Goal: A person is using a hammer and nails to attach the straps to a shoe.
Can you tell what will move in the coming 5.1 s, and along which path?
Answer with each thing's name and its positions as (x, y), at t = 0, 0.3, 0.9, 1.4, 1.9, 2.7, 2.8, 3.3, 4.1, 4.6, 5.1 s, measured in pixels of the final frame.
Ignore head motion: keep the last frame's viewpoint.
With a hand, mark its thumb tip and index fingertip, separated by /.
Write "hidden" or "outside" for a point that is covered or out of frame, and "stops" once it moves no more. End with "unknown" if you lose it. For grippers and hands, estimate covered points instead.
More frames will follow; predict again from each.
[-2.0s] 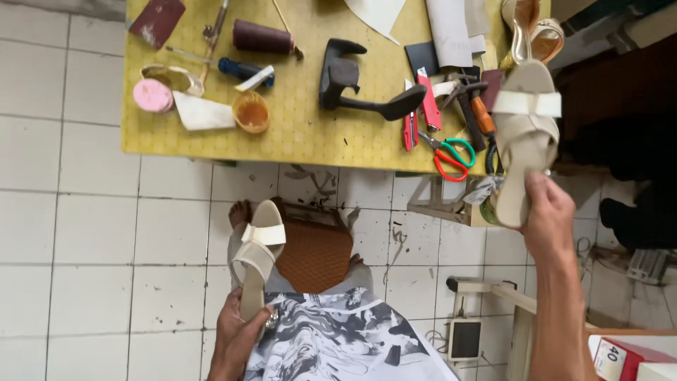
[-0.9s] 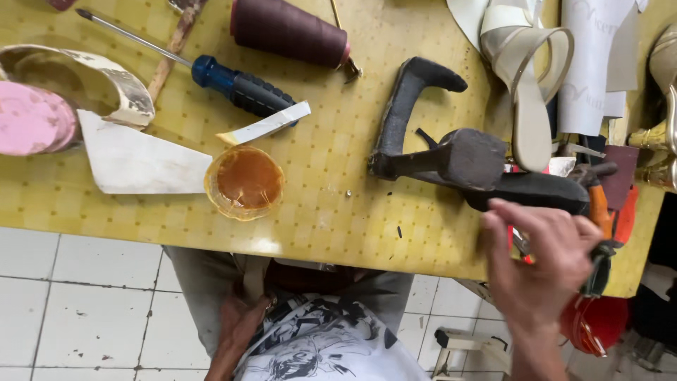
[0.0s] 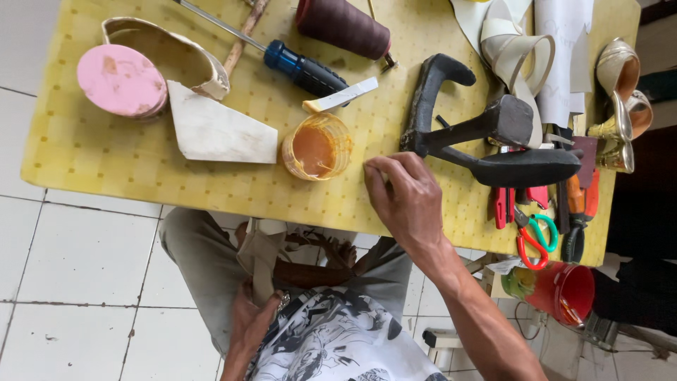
beige sandal with mesh band and white toe strap: (263, 259) (262, 257) (243, 260) (202, 286) (222, 267) (284, 275) (296, 285) (366, 324) (358, 321) (347, 304) (346, 300)
brown plastic stool: (312, 275) (312, 275) (299, 268) (295, 272) (282, 267) (316, 259) (260, 273) stops
left hand: (280, 298)/(264, 282) (279, 297)/(268, 286) (273, 318)/(258, 305) (236, 329)/(217, 321) (250, 314)/(225, 297) (300, 326)/(269, 306) (308, 345)/(273, 316) outside/(315, 354) (355, 362)/(340, 341) (339, 335)/(335, 330) (342, 333)/(339, 331)
right hand: (370, 171)/(372, 169) (357, 167)/(358, 159) (343, 305)/(335, 294) (339, 303)/(335, 295) (314, 274)/(318, 265) (339, 245)/(334, 242) (352, 250)/(337, 246) (405, 303)/(390, 286) (381, 289)/(368, 279) (389, 283)/(388, 265) (356, 323)/(352, 319)

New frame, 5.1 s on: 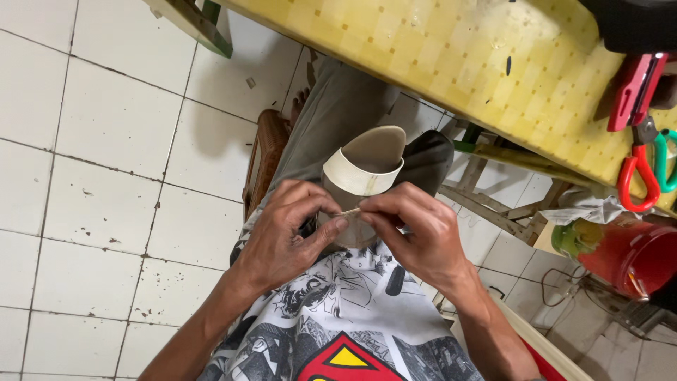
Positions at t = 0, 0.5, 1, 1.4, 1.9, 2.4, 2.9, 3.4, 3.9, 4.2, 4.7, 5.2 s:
beige sandal with mesh band and white toe strap: (358, 188) (357, 185) (356, 185) (366, 192) (377, 197) (383, 198) (388, 201) (385, 203) (389, 203) stops
left hand: (345, 227)/(342, 225) (340, 222)/(341, 218) (357, 229)/(338, 228) (364, 230)/(346, 227) (334, 265)/(340, 254) (381, 221)/(385, 212) (382, 228)/(386, 223) (386, 233)/(391, 226) (389, 232)/(390, 225) (391, 229)/(392, 223) (389, 228)/(388, 221) (394, 226)/(394, 220)
right hand: (365, 218)/(360, 210) (365, 237)/(362, 238) (390, 229)/(387, 221) (396, 197)/(399, 192) (412, 202)/(417, 212) (417, 208)/(411, 204) (406, 235)/(405, 226) (417, 231)/(407, 223) (416, 217)/(413, 207) (428, 211)/(412, 205) (432, 209)/(416, 198) (431, 213)/(417, 198)

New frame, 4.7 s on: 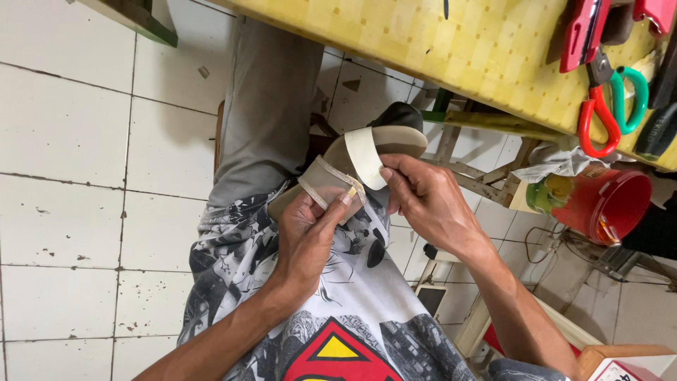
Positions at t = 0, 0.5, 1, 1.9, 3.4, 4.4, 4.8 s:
left hand: (348, 205)/(348, 198) (353, 202)/(353, 195) (363, 201)/(367, 191) (364, 199)/(368, 192) (365, 200)/(370, 198) (362, 199)/(369, 196) (349, 191)/(361, 193)

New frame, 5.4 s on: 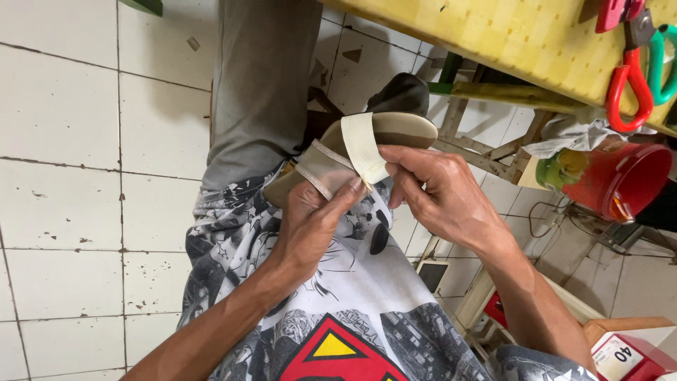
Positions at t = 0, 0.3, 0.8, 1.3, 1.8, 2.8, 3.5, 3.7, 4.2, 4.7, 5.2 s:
beige sandal with mesh band and white toe strap: (345, 159) (343, 159) (343, 158) (341, 158) (341, 157) (341, 156) (342, 156) (343, 155) (340, 156) (342, 158) (338, 146)
left hand: (362, 187)/(374, 186) (363, 188)/(369, 188) (364, 182)/(369, 183) (358, 182)/(364, 184) (361, 180)/(366, 182) (361, 179)/(367, 179) (362, 178)/(369, 180) (368, 178)/(372, 172) (368, 177)/(373, 169) (367, 179)/(373, 176) (349, 174)/(363, 173)
right hand: (402, 176)/(370, 164) (400, 177)/(371, 165) (397, 179)/(370, 167) (392, 179)/(365, 165) (387, 182)/(363, 160) (380, 179)/(364, 159) (379, 165)/(362, 166) (382, 164)/(362, 167) (382, 174)/(363, 163) (380, 169)/(367, 169) (429, 143)/(417, 116)

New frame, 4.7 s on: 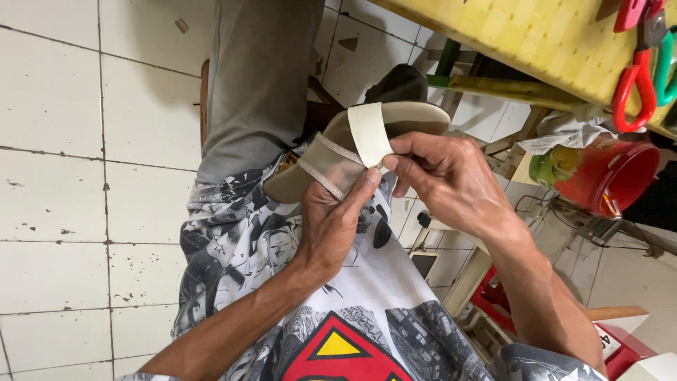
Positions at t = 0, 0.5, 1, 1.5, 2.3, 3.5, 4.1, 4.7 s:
beige sandal with mesh band and white toe strap: (350, 153) (347, 141) (359, 150) (362, 154) (389, 187) hidden hidden hidden
left hand: (375, 176)/(381, 172) (359, 171)/(373, 170) (380, 177)/(388, 156) (380, 190)/(390, 170) (415, 251)/(425, 218) unknown
right hand: (390, 166)/(376, 166) (444, 140)/(431, 112) (402, 166)/(392, 156) (403, 180)/(395, 176) (576, 198)/(555, 154) outside outside unknown

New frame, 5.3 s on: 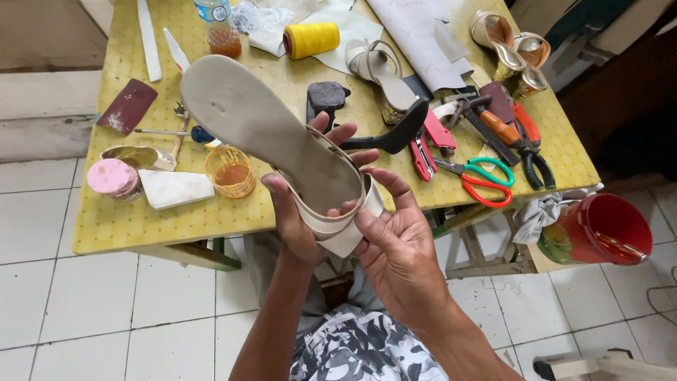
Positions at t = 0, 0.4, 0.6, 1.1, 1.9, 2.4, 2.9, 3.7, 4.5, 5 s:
beige sandal with mesh band and white toe strap: (296, 157) (300, 143) (301, 138) (306, 147) (319, 183) (318, 180) (307, 161) (323, 147) (340, 150) (309, 202)
left hand: (268, 186)/(324, 122) (264, 156)/(321, 110) (267, 140)/(323, 104) (265, 119)/(328, 106) (286, 157)/(348, 169) (286, 155)/(341, 161) (282, 145)/(315, 133) (337, 152)/(326, 148) (358, 158)/(335, 152) (339, 214)/(334, 192)
right hand: (363, 219)/(373, 177) (370, 205)/(374, 158) (374, 199)/(370, 151) (447, 202)/(439, 178) (355, 206)/(355, 187) (345, 199)/(341, 200) (374, 205)/(387, 182) (365, 213)/(349, 220) (364, 230)/(350, 246) (393, 203)/(378, 199)

